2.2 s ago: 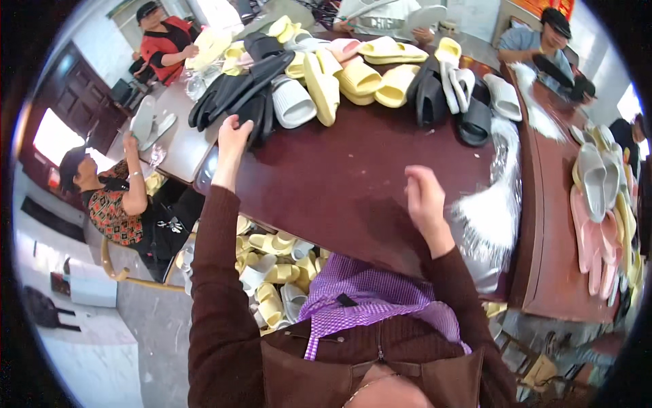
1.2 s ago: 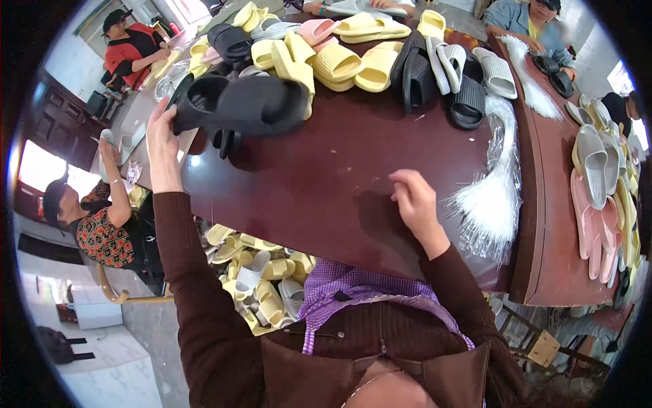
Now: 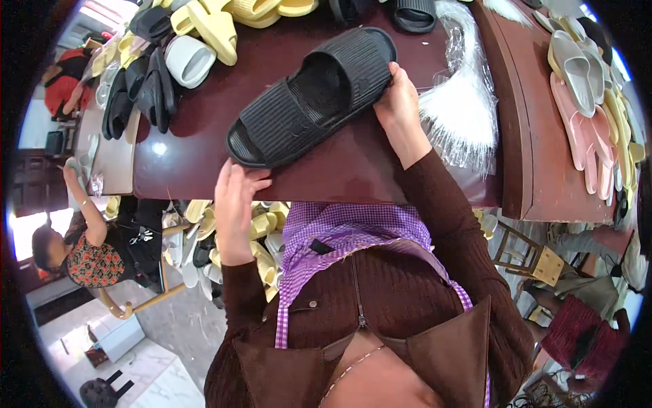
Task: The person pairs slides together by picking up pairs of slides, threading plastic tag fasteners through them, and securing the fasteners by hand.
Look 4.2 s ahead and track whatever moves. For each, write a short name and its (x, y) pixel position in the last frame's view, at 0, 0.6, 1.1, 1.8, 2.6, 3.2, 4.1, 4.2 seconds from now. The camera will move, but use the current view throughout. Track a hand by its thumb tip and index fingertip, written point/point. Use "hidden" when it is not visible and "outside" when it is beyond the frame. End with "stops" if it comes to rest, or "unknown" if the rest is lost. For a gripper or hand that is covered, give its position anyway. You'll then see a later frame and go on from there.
black ribbed slide: (273, 128) (223, 108) (275, 121) stops
black ribbed slide: (341, 76) (400, 69) (339, 123) stops
left hand: (234, 162)/(241, 149) (162, 155)/(167, 148) (214, 59)/(216, 49) (375, 161)/(377, 146) (392, 185)/(395, 170) (395, 191)/(398, 176) unknown
right hand: (390, 62)/(379, 62) (484, 71)/(472, 61) (368, 37)/(374, 32) (458, 175)/(459, 167) (455, 169)/(452, 159) (460, 157)/(457, 150) (449, 165)/(454, 158) (450, 166)/(454, 159)

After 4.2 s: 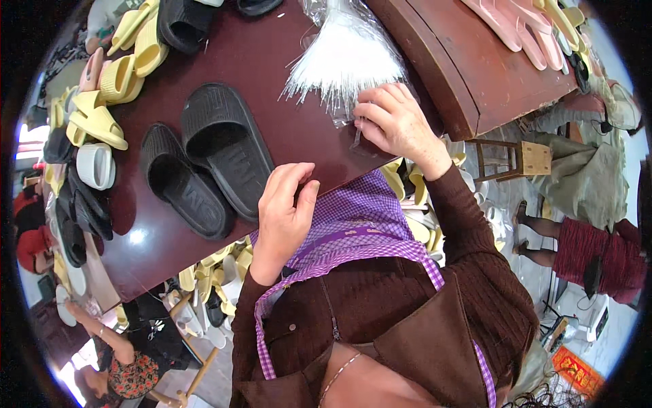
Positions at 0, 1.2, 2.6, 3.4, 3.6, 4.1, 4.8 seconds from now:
thin clear plastic tag fastener: (359, 133) (490, 111) (194, 101) (210, 148) (207, 151) (168, 102) (169, 86)
right hand: (364, 122)/(363, 112) (520, 85)/(507, 95) (213, 74)/(224, 62) (173, 93)/(173, 90) (162, 108)/(165, 107) (156, 103)/(158, 101) (170, 94)/(168, 94)

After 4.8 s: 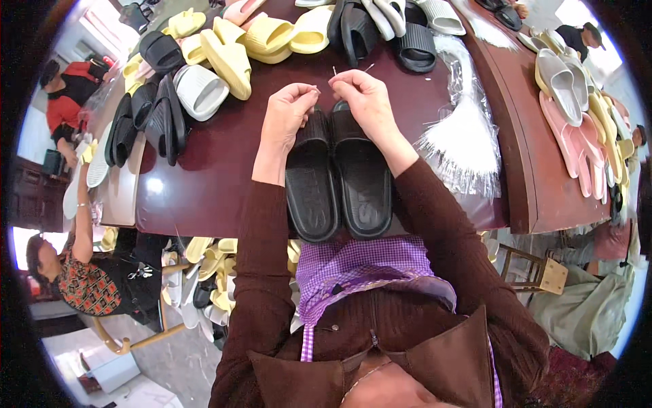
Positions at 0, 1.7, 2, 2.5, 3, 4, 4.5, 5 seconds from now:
black ribbed slide: (311, 175) (311, 175) (311, 175) (311, 175) (311, 175) (305, 173) (505, 115) (552, 152)
black ribbed slide: (363, 173) (363, 173) (363, 173) (363, 173) (363, 173) (364, 149) (543, 97) (580, 160)
thin clear plastic tag fastener: (333, 78) (319, 95) (319, 95) (321, 97) (321, 100) hidden hidden hidden
right hand: (332, 85)/(328, 83) (326, 101)/(326, 97) (326, 101)/(326, 98) (329, 101)/(329, 99) (327, 104)/(330, 106) (322, 155)/(342, 156) (528, 103)/(538, 107) (540, 151)/(536, 148)

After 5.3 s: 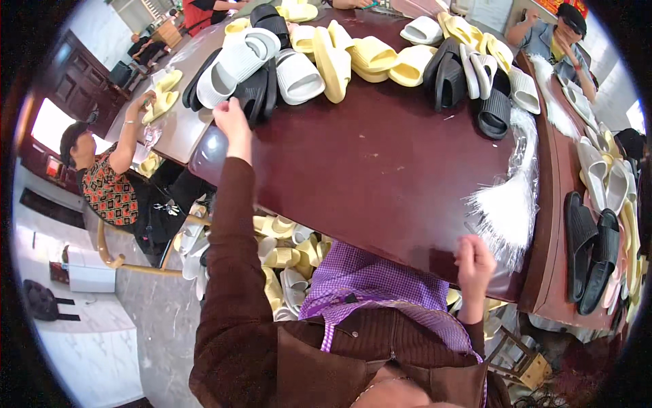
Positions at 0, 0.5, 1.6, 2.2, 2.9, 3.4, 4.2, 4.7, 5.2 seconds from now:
light grey ribbed slide: (219, 82) (230, 72) (376, 147) (360, 169) (304, 162) (399, 174) stops
light grey ribbed slide: (250, 53) (258, 49) (422, 207) (413, 228) (468, 242) (432, 206) stops
left hand: (234, 98)/(230, 101) (219, 94)/(219, 81) (395, 168)/(384, 161) (318, 142)/(326, 150) (265, 92)/(273, 93) (356, 136)/(355, 119) (409, 273)/(421, 255) (417, 272)/(429, 258) (421, 272)/(434, 261)
right hand: (467, 241)/(462, 241) (438, 249)/(439, 248) (451, 222)/(452, 207) (451, 242)/(447, 229) (515, 212)/(515, 193) (529, 184)/(530, 180) (488, 257)/(493, 265) (487, 254)/(492, 260) (495, 244)/(498, 250)

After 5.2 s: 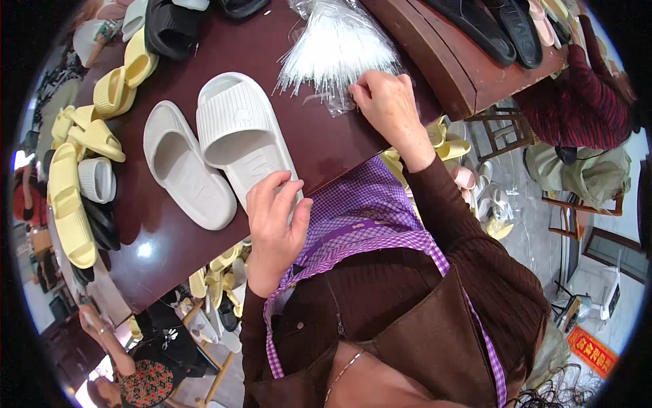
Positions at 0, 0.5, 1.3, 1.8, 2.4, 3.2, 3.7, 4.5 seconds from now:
thin clear plastic tag fastener: hidden (369, 103) (366, 133) (356, 143) (306, 153) (247, 176) (271, 166) (264, 173)
left hand: (304, 201)/(299, 183) (308, 194)/(301, 176) (355, 137)/(364, 119) (344, 132)/(352, 121) (278, 160)/(276, 150) (206, 177)/(199, 163) (265, 186)/(268, 172) (285, 217)/(279, 225)
right hand: (354, 88)/(364, 89) (375, 101)/(382, 104) (373, 134)/(374, 139) (363, 151)/(367, 156) (344, 84)/(334, 72) (288, 157)/(275, 138) (243, 139)/(248, 145) (298, 157)/(316, 150)

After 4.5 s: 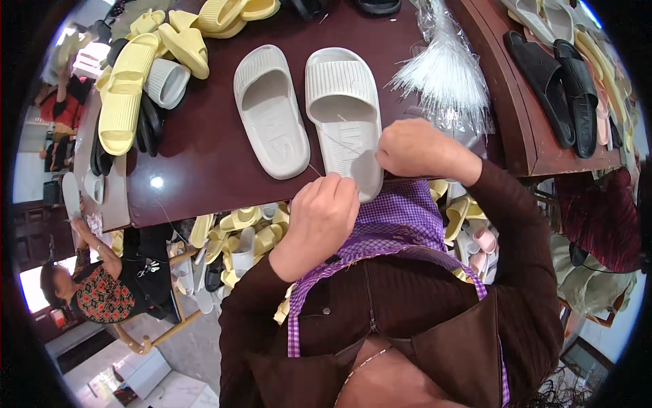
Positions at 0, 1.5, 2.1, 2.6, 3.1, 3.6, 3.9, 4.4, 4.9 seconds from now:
light grey ribbed slide: (270, 112) (270, 112) (270, 112) (272, 107) (272, 108) (271, 111) (262, 127) (288, 143) (288, 143)
light grey ribbed slide: (343, 122) (343, 122) (343, 122) (343, 122) (343, 122) (321, 100) (314, 115) (341, 135) (341, 135)
thin clear plastic tag fastener: (348, 148) (321, 45) (273, 30) (269, 39) (267, 47) (279, 34) (258, 33) (298, 37) (303, 48)
left hand: (353, 193)/(346, 197) (329, 126)/(319, 127) (289, 102)/(285, 102) (283, 94)/(285, 91) (282, 92)/(283, 90) (267, 104)/(266, 85) (255, 49)/(260, 41) (287, 50)/(292, 52) (292, 53)/(299, 52)
right hand: (381, 150)/(396, 151) (325, 56)/(335, 52) (286, 35)/(286, 35) (266, 50)/(265, 52) (272, 45)/(274, 44) (274, 15)/(277, 16) (265, 37)/(267, 36) (308, 44)/(305, 41) (316, 51)/(316, 49)

